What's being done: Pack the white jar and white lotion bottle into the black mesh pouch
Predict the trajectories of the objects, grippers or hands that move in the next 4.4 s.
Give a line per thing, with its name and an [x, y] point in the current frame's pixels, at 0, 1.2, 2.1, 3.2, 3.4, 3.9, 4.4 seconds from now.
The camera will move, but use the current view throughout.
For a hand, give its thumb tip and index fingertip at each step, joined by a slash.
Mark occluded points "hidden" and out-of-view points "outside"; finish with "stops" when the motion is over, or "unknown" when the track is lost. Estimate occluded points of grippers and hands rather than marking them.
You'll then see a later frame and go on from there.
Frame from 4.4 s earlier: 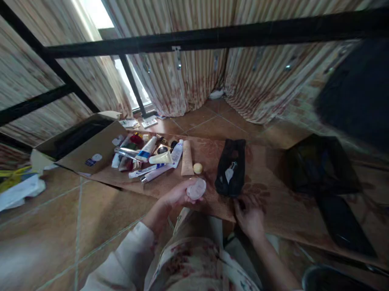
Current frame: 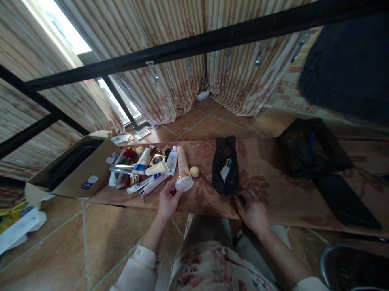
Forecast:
round white jar: [184, 184] [183, 180] [222, 150] hidden hidden hidden hidden
left hand: [184, 189]/[179, 183] [184, 185]/[181, 182] [218, 151]/[215, 150] [223, 152]/[223, 152] [227, 152]/[224, 149] [200, 169]/[201, 164] [225, 178]/[221, 163]
right hand: [237, 197]/[236, 198] [237, 197]/[236, 198] [237, 196]/[235, 198] [238, 195]/[235, 198] [238, 195]/[235, 198] [235, 197]/[235, 193] [233, 198]/[236, 189]

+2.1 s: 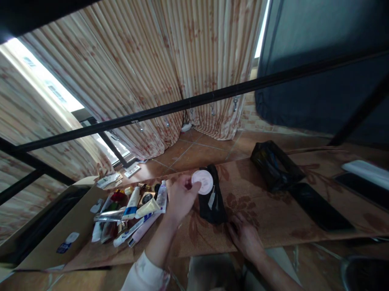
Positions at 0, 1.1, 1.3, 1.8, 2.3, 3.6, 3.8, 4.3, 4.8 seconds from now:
left hand: [199, 183]/[197, 183] [207, 182]/[207, 181] [210, 181]/[207, 179] [189, 202]/[190, 196] [214, 207]/[208, 192] [212, 217]/[211, 206] [211, 217]/[211, 207] [205, 223]/[208, 213] [174, 219]/[172, 211]
right hand: [230, 224]/[229, 227] [230, 223]/[229, 227] [231, 223]/[229, 227] [228, 225]/[228, 221] [226, 228]/[228, 216] [227, 227]/[229, 220] stops

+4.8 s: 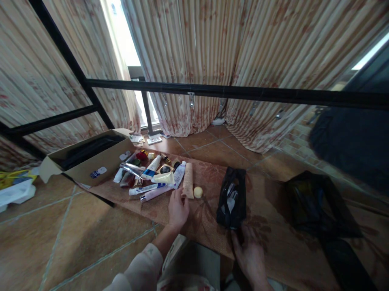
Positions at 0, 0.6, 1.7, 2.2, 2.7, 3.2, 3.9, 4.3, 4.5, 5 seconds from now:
left hand: [185, 198]/[185, 190] [192, 195]/[186, 185] [188, 195]/[182, 185] [187, 194]/[182, 184] [185, 193]/[182, 185] [183, 193]/[182, 185] [188, 197]/[183, 185] stops

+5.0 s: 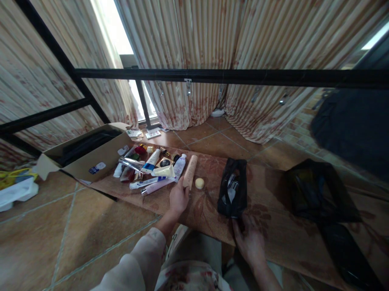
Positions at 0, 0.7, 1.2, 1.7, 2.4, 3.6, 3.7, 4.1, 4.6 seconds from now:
left hand: [187, 187]/[182, 177] [186, 186]/[182, 177] [185, 185]/[183, 178] [187, 186]/[183, 178] [188, 190]/[184, 179] [188, 188]/[184, 179] [188, 188]/[184, 179] [187, 186]/[184, 179] [186, 185]/[186, 191]

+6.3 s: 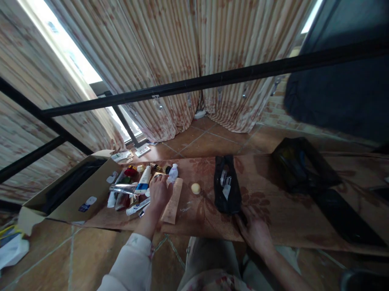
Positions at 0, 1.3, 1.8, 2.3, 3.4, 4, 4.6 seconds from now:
white lotion bottle: [173, 174] [190, 181] [220, 181] [229, 180] [232, 180] [230, 183] [228, 187]
left hand: [170, 183]/[169, 176] [188, 176]/[198, 180] [226, 177]/[227, 178] [239, 176]/[236, 179] [249, 207]/[240, 190] [244, 208]/[238, 197] [252, 221]/[249, 199]

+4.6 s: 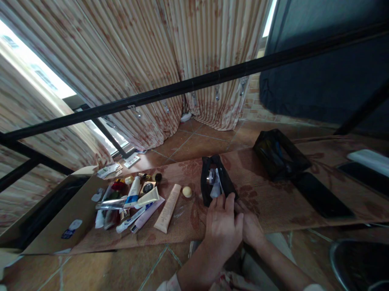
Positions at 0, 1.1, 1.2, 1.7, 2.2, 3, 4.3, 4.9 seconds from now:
small pale yellow ball: [187, 192] [187, 192] [187, 192] [187, 192] [187, 192] [190, 192] [193, 199] [194, 199]
left hand: [240, 216]/[235, 195] [213, 214]/[211, 192] [212, 214]/[210, 193] [212, 216]/[210, 196] [210, 215]/[205, 195] [194, 197]/[188, 188] [198, 198]/[193, 195] [199, 200]/[193, 194]
right hand: [233, 214]/[227, 208] [230, 214]/[232, 212] stops

